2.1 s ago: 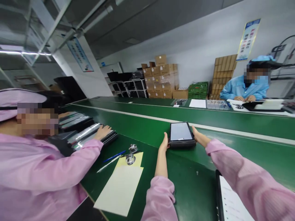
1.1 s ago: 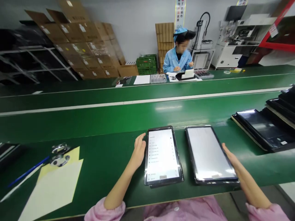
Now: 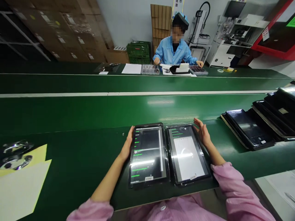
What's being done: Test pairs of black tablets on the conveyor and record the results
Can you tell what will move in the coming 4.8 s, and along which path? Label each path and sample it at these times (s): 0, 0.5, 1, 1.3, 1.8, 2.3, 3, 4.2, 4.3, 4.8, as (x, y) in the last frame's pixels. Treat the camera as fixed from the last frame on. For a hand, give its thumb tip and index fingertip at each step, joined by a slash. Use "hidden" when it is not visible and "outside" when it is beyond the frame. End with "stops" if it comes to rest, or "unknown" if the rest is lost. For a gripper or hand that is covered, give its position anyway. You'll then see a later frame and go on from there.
left hand: (129, 135)/(134, 126) (137, 142)/(135, 125) (135, 155)/(131, 133) (133, 153)/(129, 133) (134, 145)/(133, 133) (121, 127)/(119, 121) (160, 130)/(163, 119) (162, 155)/(169, 144) (158, 151)/(164, 143) (155, 124)/(158, 121)
right hand: (204, 125)/(192, 120) (214, 126)/(204, 123) (188, 177)/(182, 158) (194, 167)/(191, 151) (200, 157)/(199, 144) (195, 156)/(190, 144) (196, 123)/(185, 125) (193, 129)/(186, 133) (196, 128)/(187, 132) (197, 126)/(188, 129)

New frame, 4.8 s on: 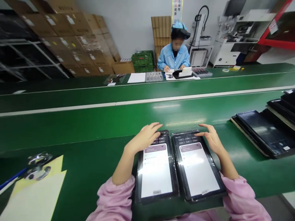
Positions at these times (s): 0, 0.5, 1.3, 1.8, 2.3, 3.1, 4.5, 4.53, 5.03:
right hand: (206, 133)/(196, 135) (207, 131)/(197, 133) (204, 128)/(201, 137) (217, 125)/(203, 130) (208, 131)/(199, 134) (204, 147)/(205, 131) (209, 148)/(207, 143) stops

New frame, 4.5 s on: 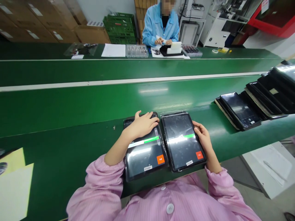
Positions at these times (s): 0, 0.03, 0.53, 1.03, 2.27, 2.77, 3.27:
left hand: (156, 122)/(158, 123) (156, 121)/(157, 123) (159, 123)/(157, 123) (125, 127)/(133, 118) (164, 129)/(165, 122) (170, 137)/(171, 128) (177, 130)/(173, 124)
right hand: (194, 127)/(192, 123) (194, 127)/(192, 123) (193, 128)/(191, 121) (174, 139)/(167, 136) unknown

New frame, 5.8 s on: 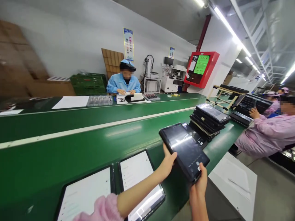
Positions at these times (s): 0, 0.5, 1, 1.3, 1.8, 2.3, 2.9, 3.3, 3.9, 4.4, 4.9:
black tablet in plastic film: (184, 150) (189, 139) (192, 131) stops
left hand: (176, 151)/(164, 141) (78, 210)/(82, 192) outside/(53, 219) outside/(46, 218) outside outside outside outside (105, 167)/(107, 169) (104, 172)/(103, 172) (103, 173)/(105, 170)

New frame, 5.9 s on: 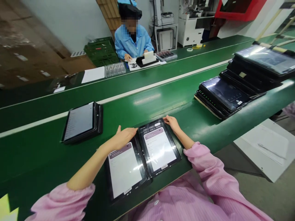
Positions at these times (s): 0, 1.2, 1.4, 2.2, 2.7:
left hand: (133, 130)/(139, 129) (123, 153)/(131, 147) (134, 140)/(139, 137) (138, 138)/(142, 137) (137, 141)/(138, 140)
right hand: (165, 113)/(163, 119) (166, 128)/(163, 129) (167, 128)/(169, 125) (171, 129)/(173, 124) (167, 129)/(169, 124)

